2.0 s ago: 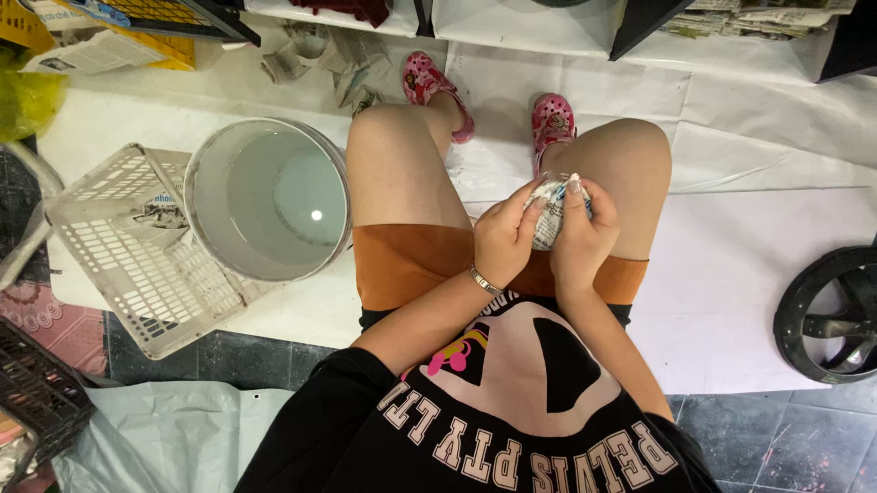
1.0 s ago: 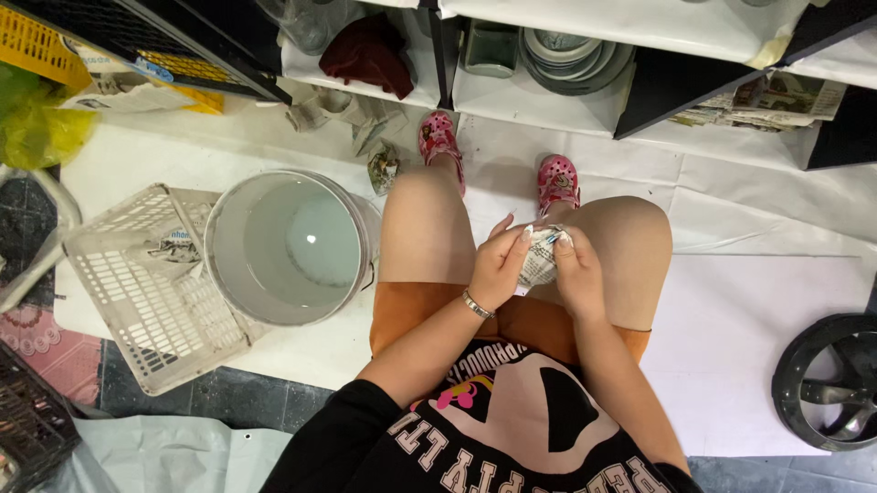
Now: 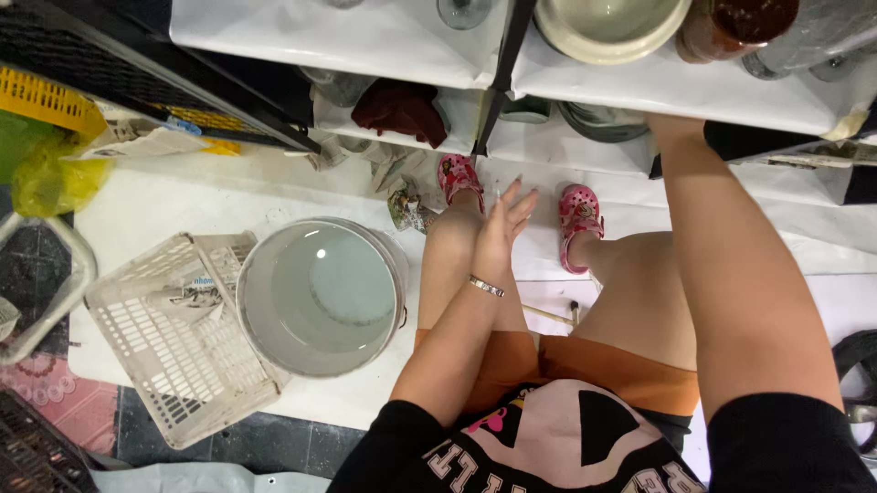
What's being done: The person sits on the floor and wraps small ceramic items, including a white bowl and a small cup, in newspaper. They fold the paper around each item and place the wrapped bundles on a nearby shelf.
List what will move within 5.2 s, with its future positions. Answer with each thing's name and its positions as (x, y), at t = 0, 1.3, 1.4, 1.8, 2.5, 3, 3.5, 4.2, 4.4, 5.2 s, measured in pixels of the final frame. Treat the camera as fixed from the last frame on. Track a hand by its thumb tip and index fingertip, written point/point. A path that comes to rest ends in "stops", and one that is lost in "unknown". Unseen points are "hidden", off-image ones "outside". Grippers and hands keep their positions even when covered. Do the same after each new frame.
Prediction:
small newspaper-wrapped bundle: hidden hidden hidden hidden (552, 241) (549, 242) (567, 237) (559, 251) (560, 249) (568, 251)
left hand: (494, 199)/(518, 183) (517, 202)/(533, 191) (517, 203)/(533, 191) (523, 205)/(536, 191) (534, 213)/(551, 204) (532, 216)/(543, 216) (559, 226)/(557, 215) (548, 229)/(543, 217) (556, 232)/(533, 192) (558, 232)/(558, 222)
right hand: (637, 71)/(647, 51) (613, 80)/(636, 49) (610, 89)/(633, 57) (597, 120)/(621, 76) (544, 284)/(566, 209) (566, 218)/(565, 215) (588, 214)/(589, 215) (569, 222)/(547, 206) (581, 212)/(550, 199) (583, 224)/(581, 189)

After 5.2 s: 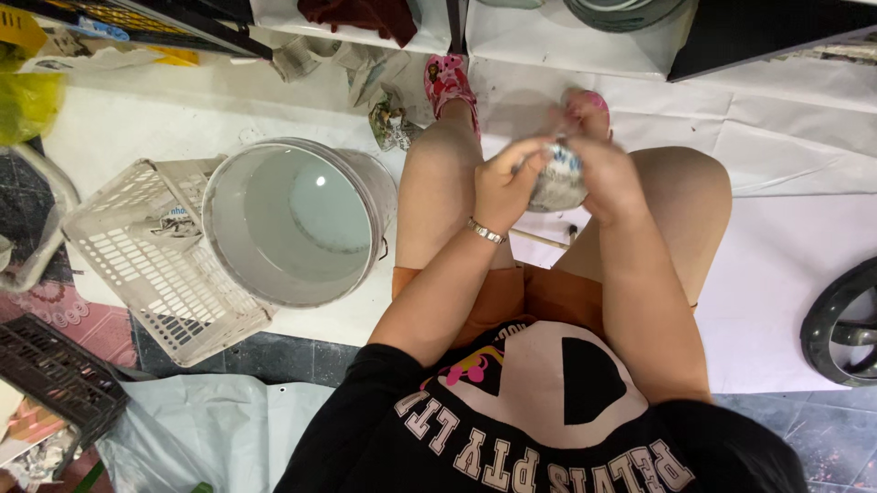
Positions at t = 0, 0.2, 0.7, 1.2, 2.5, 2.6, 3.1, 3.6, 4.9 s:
small newspaper-wrapped bundle: (555, 175) (539, 150) (542, 147) (532, 152) (527, 170) (525, 168) (584, 33) hidden hidden
left hand: (543, 151)/(544, 138) (514, 126)/(516, 121) (516, 129)/(514, 132) (512, 128)/(523, 138) (499, 129)/(481, 87) (497, 130)/(479, 86) (477, 109)/(508, 77) (493, 84)/(534, 70) (529, 137)/(532, 126)
right hand: (574, 141)/(575, 94) (598, 153)/(621, 119) (569, 149)/(551, 145) (547, 143)/(550, 102) (524, 133)/(529, 128) (522, 134)/(529, 130) outside outside (575, 125)/(575, 122)

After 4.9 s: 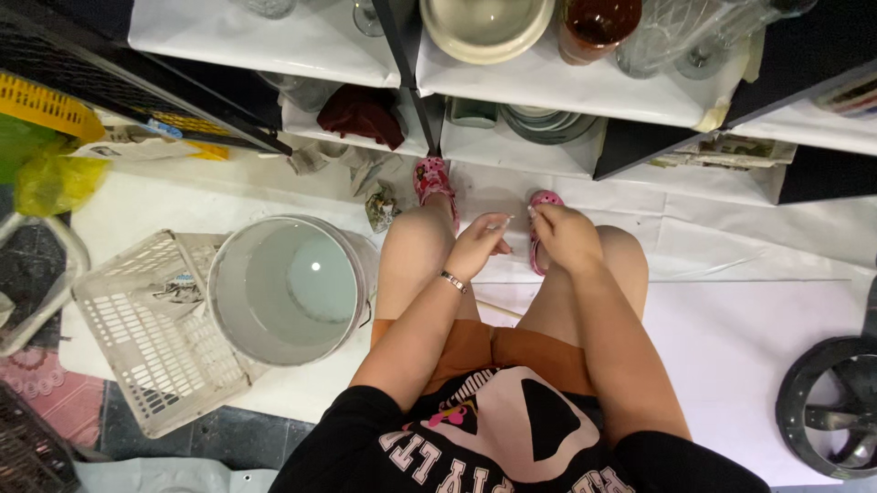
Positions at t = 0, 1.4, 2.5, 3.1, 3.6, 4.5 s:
newspaper sheet with blue headline: hidden (713, 168) (579, 296) (569, 312) (569, 324) (553, 313)
left hand: (502, 225)/(506, 218) (452, 241)/(444, 246) (537, 329)/(544, 278) (593, 370)/(611, 321) (553, 325)/(553, 275) (486, 176)/(474, 128)
right hand: (534, 215)/(534, 214) (699, 162)/(701, 158) (655, 314)/(644, 293) (626, 331)/(626, 315) (567, 313)/(587, 280) (559, 307)/(589, 272)

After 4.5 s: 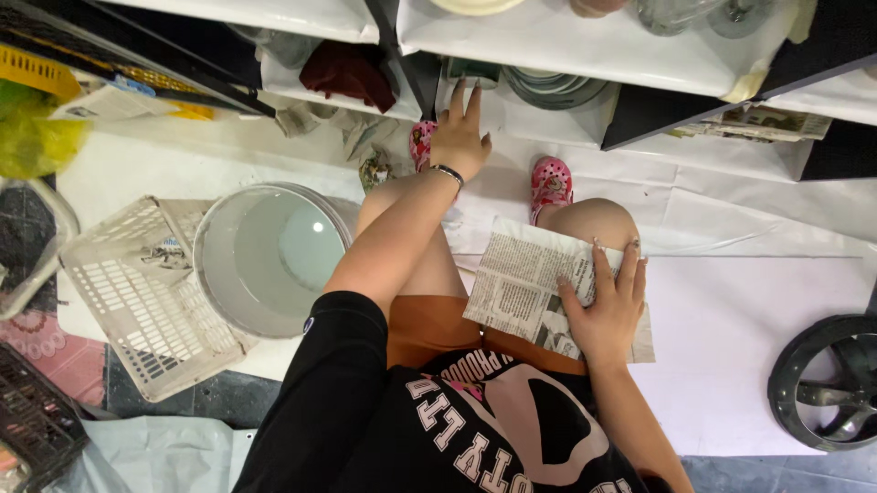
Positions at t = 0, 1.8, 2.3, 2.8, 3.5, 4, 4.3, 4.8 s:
newspaper sheet with blue headline: (555, 290) (551, 277) (561, 286) (556, 283) (531, 272) (554, 272) (555, 277) (538, 269)
cream-white ceramic bowl: (477, 4) hidden hidden outside (570, 284) (558, 284) (559, 283) (543, 274)
left hand: (487, 139)/(474, 83) (489, 122)/(525, 110) unknown
right hand: (561, 284)/(596, 247) (560, 273)/(590, 236) (564, 276)/(590, 240) (561, 273)/(586, 239) (608, 287)/(613, 268) (639, 324)/(639, 323) (610, 338)/(612, 336) (554, 361)/(559, 307)

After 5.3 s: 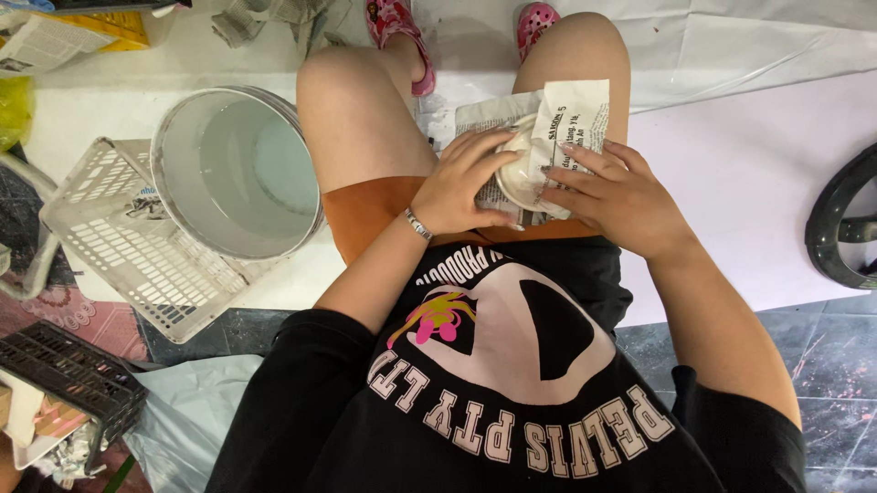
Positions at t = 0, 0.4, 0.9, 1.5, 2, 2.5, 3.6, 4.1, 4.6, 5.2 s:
newspaper sheet with blue headline: (534, 151) (529, 151) (528, 149) (537, 145) (529, 169) (541, 150) (540, 158) stops
cream-white ceramic bowl: (532, 162) (534, 159) (533, 148) (537, 162) (547, 169) outside hidden hidden hidden hidden
left hand: (514, 229)/(519, 159) (526, 246)/(541, 175) (526, 212)/(543, 164) (529, 203)/(521, 151) (537, 172)/(537, 158) outside unknown
right hand: (576, 216)/(545, 193) (565, 198)/(552, 182) (561, 174)/(559, 165) (568, 163)/(605, 107) (606, 158)/(611, 125) (631, 147)/(623, 128) (625, 147)/(615, 141) stops

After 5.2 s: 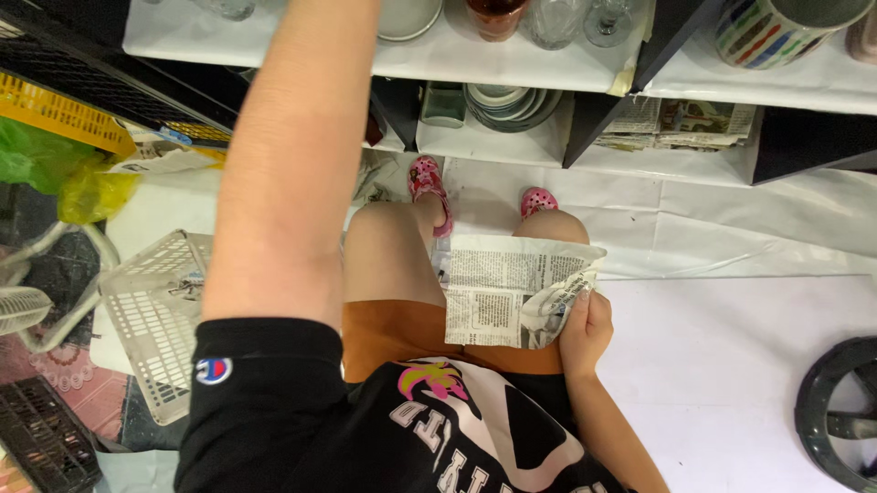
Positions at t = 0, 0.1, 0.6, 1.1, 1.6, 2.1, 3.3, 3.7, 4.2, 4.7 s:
newspaper sheet with blue headline: (518, 290) (520, 290) (518, 292) (576, 294) (569, 258) (584, 263) (566, 279) (564, 276) (560, 276) (553, 289)
clear glass with blue print: hidden hidden hidden hidden (555, 320) (517, 236) (548, 313) (549, 315) (547, 318) (543, 325)
left hand: (416, 42)/(412, 38) (408, 38)/(405, 34) (401, 57)/(401, 49) unknown
right hand: (582, 295)/(576, 290) (583, 297)/(577, 293) (581, 296)/(578, 291) (637, 301)/(629, 295) (600, 233)/(597, 230) (588, 257)/(598, 236) (537, 379)/(589, 332) (534, 354)/(557, 325) (539, 355)/(565, 318) (610, 338)/(604, 311)

